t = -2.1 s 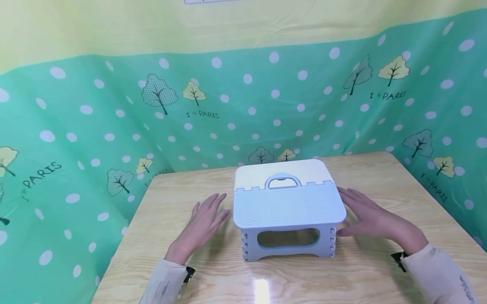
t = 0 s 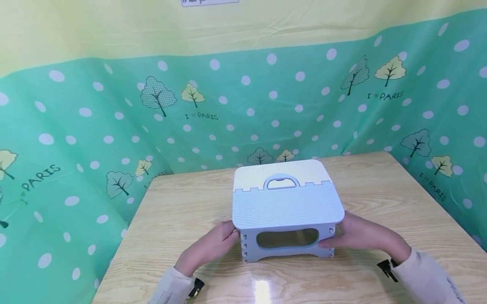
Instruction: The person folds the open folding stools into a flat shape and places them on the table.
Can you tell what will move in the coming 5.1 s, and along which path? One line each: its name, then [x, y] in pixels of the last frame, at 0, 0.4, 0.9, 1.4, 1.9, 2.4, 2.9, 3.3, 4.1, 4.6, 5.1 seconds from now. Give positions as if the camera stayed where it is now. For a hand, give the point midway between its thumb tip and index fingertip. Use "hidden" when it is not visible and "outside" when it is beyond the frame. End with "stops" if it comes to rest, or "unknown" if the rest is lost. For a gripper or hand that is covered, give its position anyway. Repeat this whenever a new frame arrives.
left hand: [242, 227] [242, 228] [249, 242] [253, 238] stops

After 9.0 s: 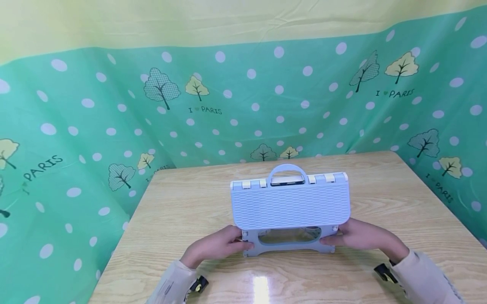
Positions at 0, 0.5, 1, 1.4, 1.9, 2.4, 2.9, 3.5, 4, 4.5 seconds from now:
left hand: [256, 237] [254, 242] [241, 249] [251, 247] [249, 249] [247, 250] [255, 241] [249, 249] stops

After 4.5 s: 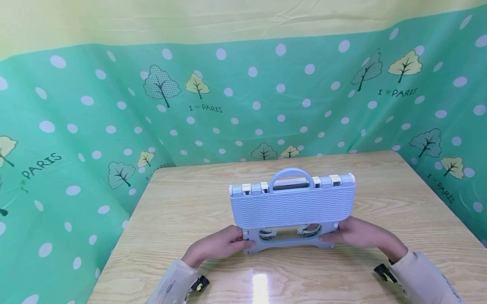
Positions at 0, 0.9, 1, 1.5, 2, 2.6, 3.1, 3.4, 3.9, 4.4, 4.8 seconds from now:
left hand: [252, 248] [256, 239] [256, 240] [256, 238] [250, 234] stops
right hand: [314, 224] [314, 223] [314, 224] [316, 223] [326, 221] [319, 221] stops

